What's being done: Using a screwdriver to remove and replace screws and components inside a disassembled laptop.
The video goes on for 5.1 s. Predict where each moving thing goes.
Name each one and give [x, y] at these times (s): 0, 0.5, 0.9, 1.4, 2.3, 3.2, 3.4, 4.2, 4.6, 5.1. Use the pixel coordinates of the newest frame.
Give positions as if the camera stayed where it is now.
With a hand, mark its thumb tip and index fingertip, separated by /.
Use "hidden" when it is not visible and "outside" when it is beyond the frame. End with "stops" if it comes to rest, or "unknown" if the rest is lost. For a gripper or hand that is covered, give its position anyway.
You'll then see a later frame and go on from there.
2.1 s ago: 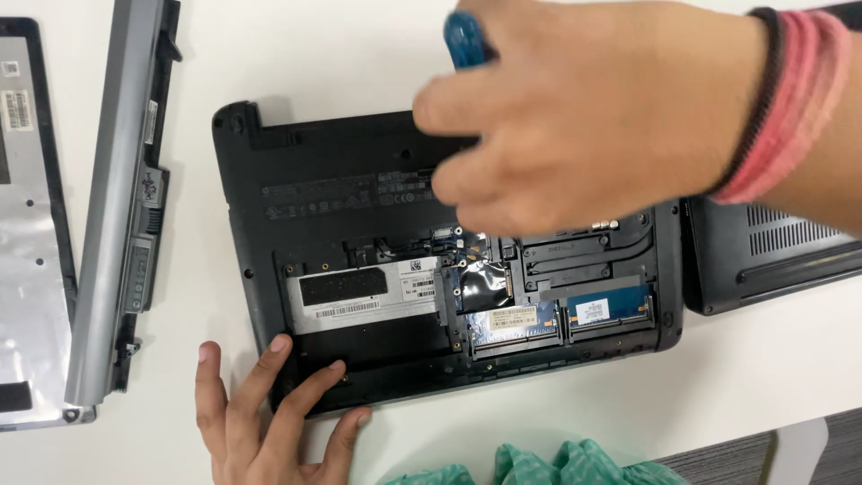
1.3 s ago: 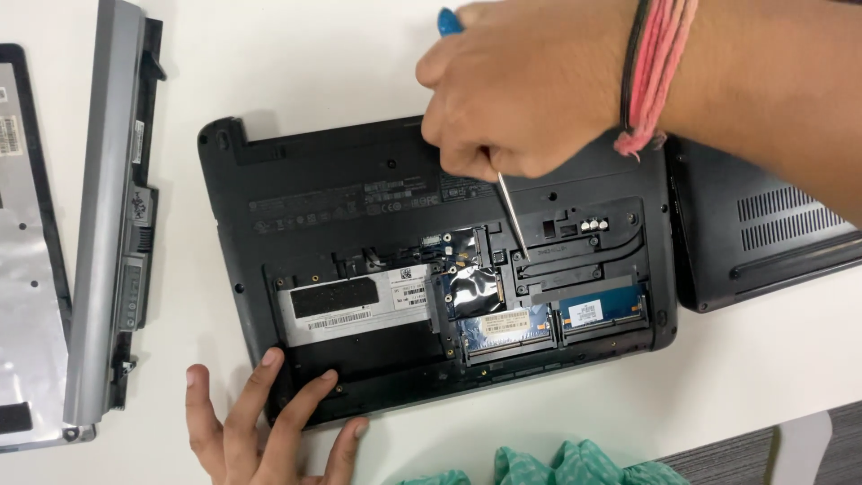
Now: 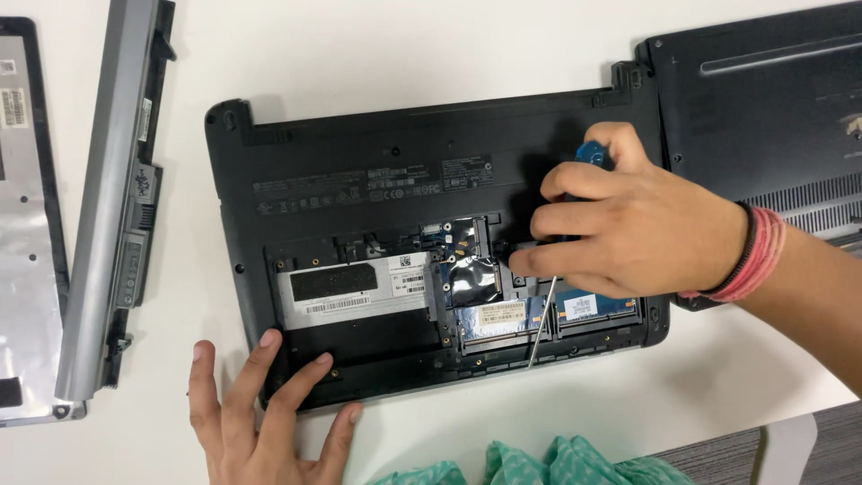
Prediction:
blue-handled screwdriver: [566, 236] [564, 243] [556, 261] [784, 214] hidden [630, 410] [641, 390] [649, 393] [599, 390] [606, 382]
left hand: [351, 409]/[319, 373] [351, 409]/[318, 375] [351, 409]/[317, 375] [345, 420]/[310, 387] [357, 414]/[319, 382] [371, 425]/[334, 398] [371, 428]/[333, 397] [377, 422]/[337, 391] stops
right hand: [538, 275]/[525, 271] [536, 281]/[518, 271] [554, 280]/[529, 267] [782, 238]/[777, 216] unknown

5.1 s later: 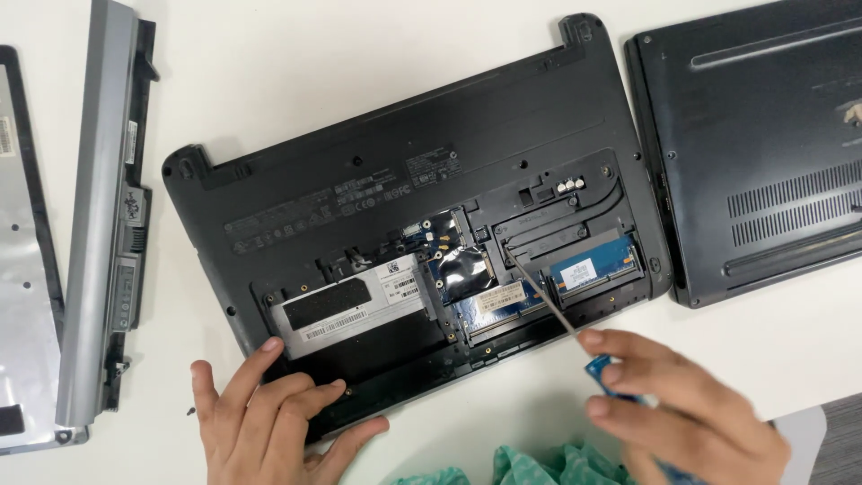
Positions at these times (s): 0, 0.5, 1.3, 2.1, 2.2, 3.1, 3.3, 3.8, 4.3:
blue-handled screwdriver: [595, 361] [819, 311] [652, 336] [758, 273] [770, 272] [717, 210] [693, 214] [708, 249] [708, 244]
right hand: [589, 414]/[583, 409] [746, 407]/[752, 396] [685, 362]/[699, 360] [804, 295]/[812, 275] [808, 295]/[814, 276] [812, 198]/[826, 177] [774, 226]/[751, 201] [745, 350]/[704, 272] [761, 320]/[716, 238]

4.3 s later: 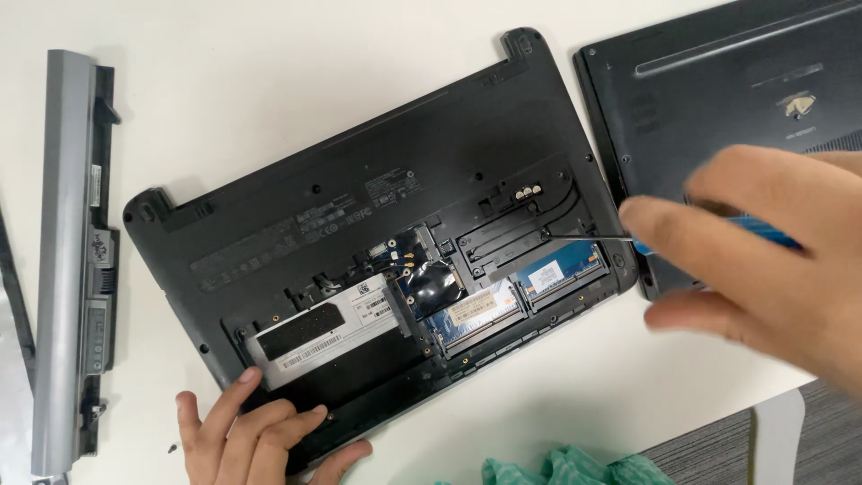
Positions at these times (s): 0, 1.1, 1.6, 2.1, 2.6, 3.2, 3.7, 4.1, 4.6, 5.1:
blue-handled screwdriver: [640, 242] [663, 226] [666, 229] [669, 224] [649, 240] [629, 230] [618, 230] [612, 231] [635, 238] [619, 226]
right hand: [697, 310]/[646, 237] [697, 275]/[690, 214] [701, 272]/[688, 215] [704, 275]/[687, 212] [670, 325]/[612, 244] [679, 267]/[654, 216] [683, 255]/[660, 221] [667, 242]/[659, 220] [690, 256]/[646, 210] [685, 259]/[641, 223]

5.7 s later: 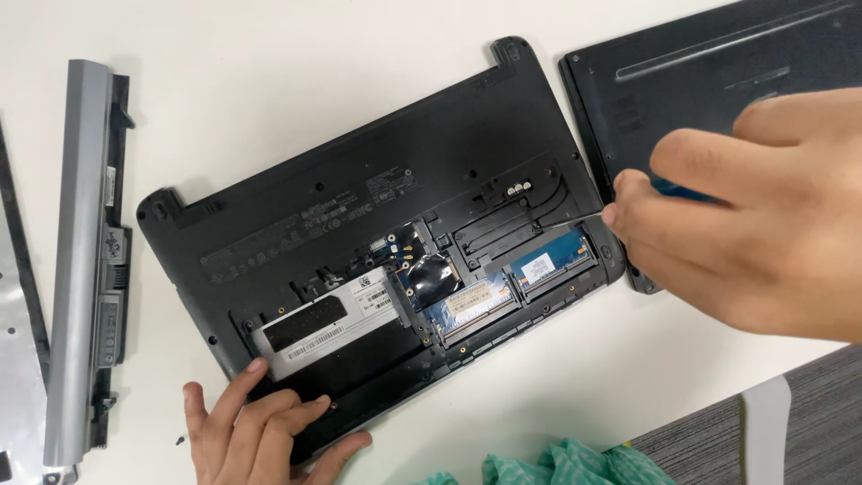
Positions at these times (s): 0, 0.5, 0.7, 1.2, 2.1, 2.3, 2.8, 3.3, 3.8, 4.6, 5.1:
blue-handled screwdriver: [609, 210] [616, 213] [611, 222] [610, 214] [646, 189] [687, 163] [546, 246] [520, 232] [521, 241] [576, 199] [632, 235]
left hand: [360, 441]/[316, 417] [358, 440]/[315, 417] [359, 439]/[315, 415] [357, 441]/[314, 415] [356, 440]/[312, 417] [354, 443]/[311, 419] [351, 445]/[307, 421] [350, 445]/[307, 420] [353, 449]/[310, 423] [324, 451]/[283, 423] [301, 459]/[259, 430]
right hand: [672, 232]/[634, 207] [669, 230]/[675, 210] [655, 247]/[644, 232] [663, 225]/[693, 226] [672, 218]/[658, 202] [649, 173]/[643, 143] [532, 244]/[532, 225] [533, 222]/[511, 204] [544, 227]/[516, 221] [553, 230]/[546, 207] [668, 246]/[660, 220]

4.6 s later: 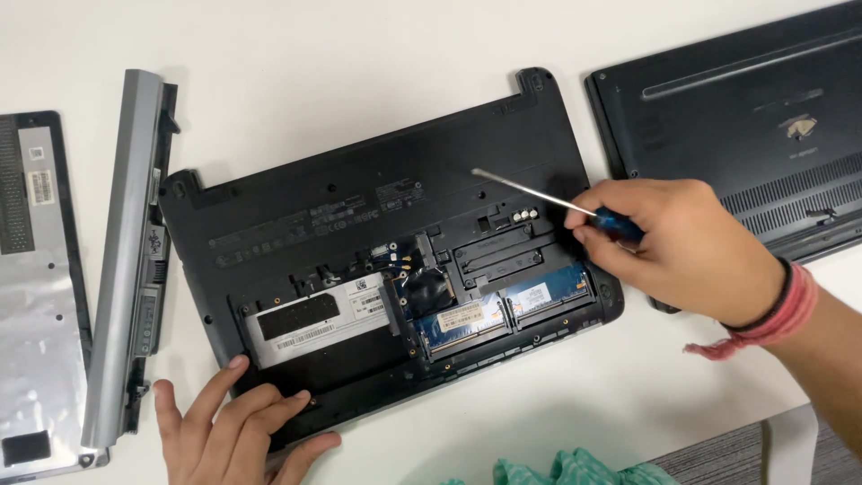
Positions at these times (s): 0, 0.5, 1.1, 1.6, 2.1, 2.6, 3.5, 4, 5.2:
blue-handled screwdriver: [598, 217] [661, 258] [672, 251] [702, 201] [685, 230] [685, 225] [689, 215] [659, 235] [632, 203]
black laptop with exposed components: [397, 261] [392, 257] [405, 245] [410, 227] stops
left hand: [334, 442]/[299, 410] [311, 446]/[277, 413] [455, 377]/[442, 329] [494, 377]/[484, 337] [494, 357]/[468, 303] [494, 363]/[468, 302] [458, 291]/[454, 282] [463, 275]/[454, 280] [589, 390]/[586, 365]
right hand: [571, 247]/[567, 223] [700, 272]/[693, 243] [755, 252]/[719, 237] [770, 195]/[740, 176] [760, 218]/[727, 201] [745, 219]/[721, 208] [765, 216]/[727, 194] [725, 236]/[709, 214] [701, 202]/[725, 153]

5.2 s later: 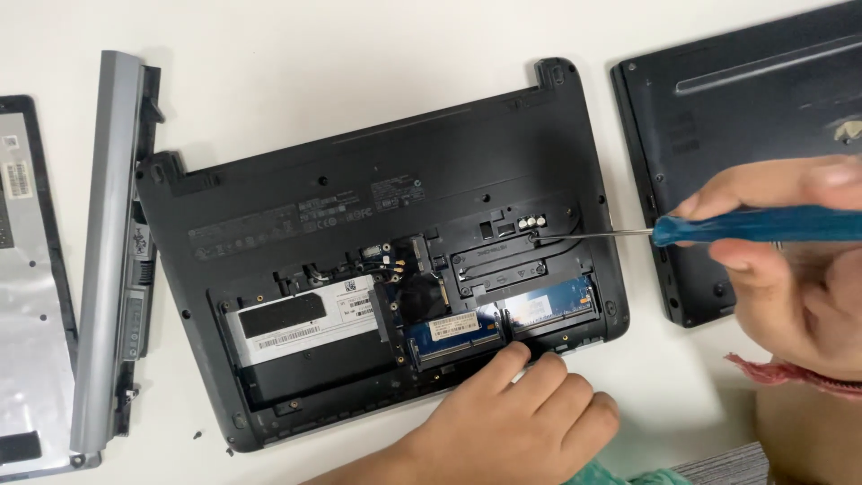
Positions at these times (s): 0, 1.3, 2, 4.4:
blue-handled screwdriver: [659, 232] hidden [660, 268] [591, 229]
left hand: [591, 443]/[589, 412] [563, 312]/[581, 265] [689, 270]/[664, 232] outside
right hand: [745, 238]/[783, 183] [709, 353]/[634, 228] [650, 329]/[639, 173] [633, 213]/[650, 172]

